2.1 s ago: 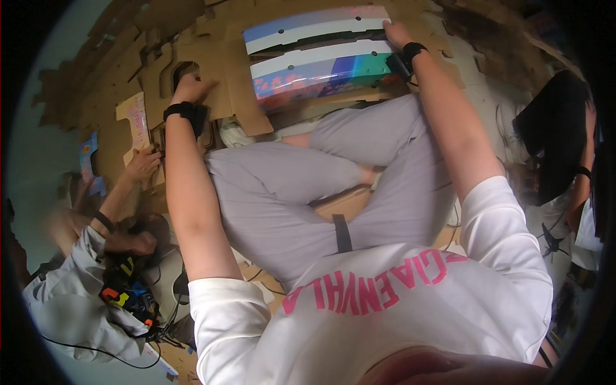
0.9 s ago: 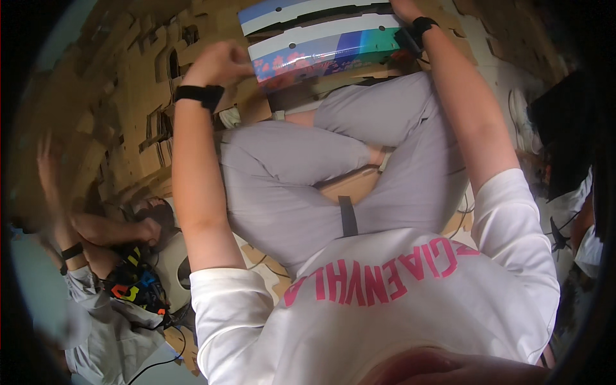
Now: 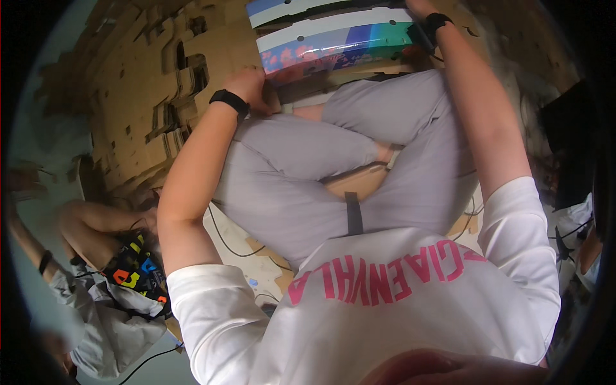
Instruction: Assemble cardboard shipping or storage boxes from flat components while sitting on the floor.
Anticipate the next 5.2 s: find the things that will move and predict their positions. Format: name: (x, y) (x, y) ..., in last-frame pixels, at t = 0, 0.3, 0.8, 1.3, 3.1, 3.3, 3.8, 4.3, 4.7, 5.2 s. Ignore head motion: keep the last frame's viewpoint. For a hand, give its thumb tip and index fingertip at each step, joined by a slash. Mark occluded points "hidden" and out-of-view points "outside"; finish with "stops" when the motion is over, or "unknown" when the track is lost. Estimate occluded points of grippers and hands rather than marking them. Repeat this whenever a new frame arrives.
left hand: (269, 111)/(259, 83) (261, 112)/(258, 86) (244, 72)/(246, 66) (247, 64)/(250, 38) (239, 8)/(235, 4) (243, 7)/(233, 6) (229, 33)/(229, 20) (224, 74)/(215, 57) (223, 65)/(197, 67) (246, 84)/(213, 41)

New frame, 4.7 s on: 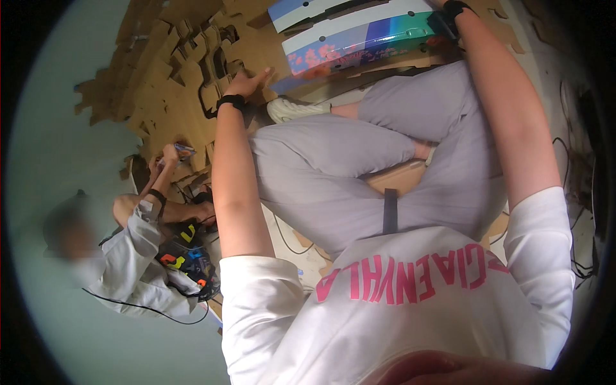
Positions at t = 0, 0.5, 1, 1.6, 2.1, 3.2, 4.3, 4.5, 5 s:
left hand: (265, 71)/(245, 73) (285, 86)/(250, 50) (277, 70)/(260, 70) (283, 74)/(261, 70) (272, 77)/(267, 54) (246, 40)/(254, 27) (241, 37)/(229, 16) (241, 39)/(216, 13) (259, 49)/(265, 53)

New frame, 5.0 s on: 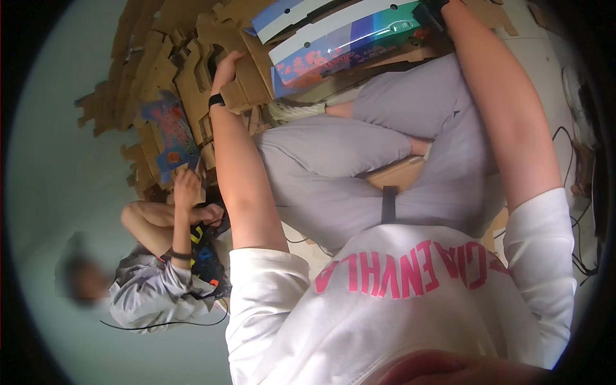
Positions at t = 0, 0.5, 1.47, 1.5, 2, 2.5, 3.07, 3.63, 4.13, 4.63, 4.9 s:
printed cardboard box blank: (333, 27) (335, 33) (342, 31) (342, 31) (343, 33) (351, 15) (334, 19) (306, 24) outside hidden outside
left hand: (242, 51)/(249, 54) (260, 44)/(266, 48) (286, 41)/(281, 31) (286, 41)/(281, 31) (290, 41)/(283, 29) (297, 36)/(282, 20) (255, 59)/(257, 60) (235, 60)/(244, 56) (229, 23)/(246, 14) outside (356, 27)/(360, 23)
right hand: outside outside outside outside outside outside outside (423, 78)/(418, 59) unknown

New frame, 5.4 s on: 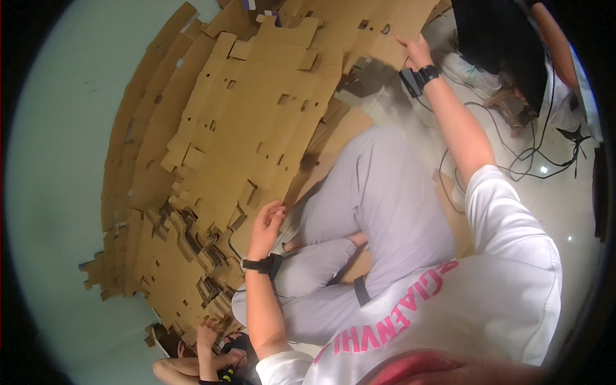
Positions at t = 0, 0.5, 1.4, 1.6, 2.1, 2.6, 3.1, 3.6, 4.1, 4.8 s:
printed cardboard box blank: (361, 19) (368, 11) (385, 5) (360, 19) (315, 110) stops
printed cardboard box blank: (252, 130) (252, 130) (252, 130) (252, 130) (212, 182) (226, 176) (234, 192) (239, 191) (260, 177) (264, 172)
left hand: (280, 212)/(281, 203) (294, 211)/(284, 195) (280, 206)/(278, 187) (268, 210)/(264, 197) (241, 206)/(240, 200) (227, 219)/(222, 215) (280, 225)/(272, 210) (270, 221)/(261, 205) (233, 195)/(214, 190) (226, 186)/(234, 193)
right hand: (398, 34)/(402, 28) (395, 50)/(392, 52) (406, 28)/(406, 30) (404, 32)/(409, 41) (324, 54)/(330, 63) (319, 83)/(321, 80) (298, 143)/(312, 134) (288, 132)/(299, 125) (280, 101)/(282, 87) (293, 104)/(295, 94)

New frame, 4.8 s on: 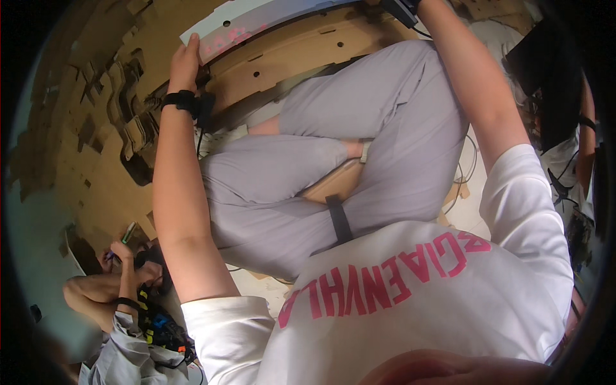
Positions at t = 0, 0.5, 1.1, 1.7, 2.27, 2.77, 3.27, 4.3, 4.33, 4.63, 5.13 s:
printed cardboard box blank: (279, 19) (275, 22) (268, 18) (249, 29) (255, 23) (252, 20) (261, 18) (261, 11) (263, 10) (264, 11) (256, 9)
left hand: (194, 35)/(199, 49) (199, 38)/(201, 41) (160, 37)/(173, 36) (185, 88)/(170, 96) (182, 88)/(160, 94) (155, 90)/(139, 104) (169, 83)/(166, 61) (201, 60)/(195, 70) (202, 60)/(193, 69) (206, 56)/(190, 58) (202, 55)/(185, 56)
right hand: outside outside outside (349, 41)/(356, 30) (356, 1)/outside outside outside outside outside outside outside

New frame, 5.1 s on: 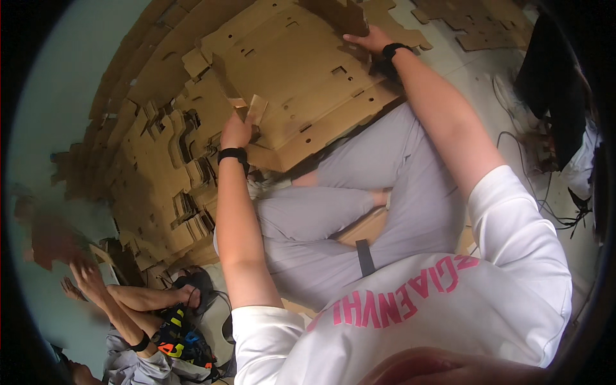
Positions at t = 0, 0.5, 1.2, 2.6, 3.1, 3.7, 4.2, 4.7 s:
printed cardboard box blank: (294, 75) (292, 77) (288, 77) (302, 84) (294, 82) (287, 78) (266, 50) (265, 43)
left hand: (252, 115)/(237, 114) (249, 112)/(249, 118) (249, 116)/(239, 122) (208, 75)/(218, 79) (244, 129)/(242, 118) (235, 116)/(233, 115) (194, 114)/(189, 110) (196, 107)/(188, 103)
right hand: (346, 37)/(357, 24) (355, 36)/(353, 41) (352, 34)/(357, 27) (348, 36)/(358, 27) (347, 41)/(358, 31) (354, 35)/(350, 39) (360, 3)/(349, 17) outside

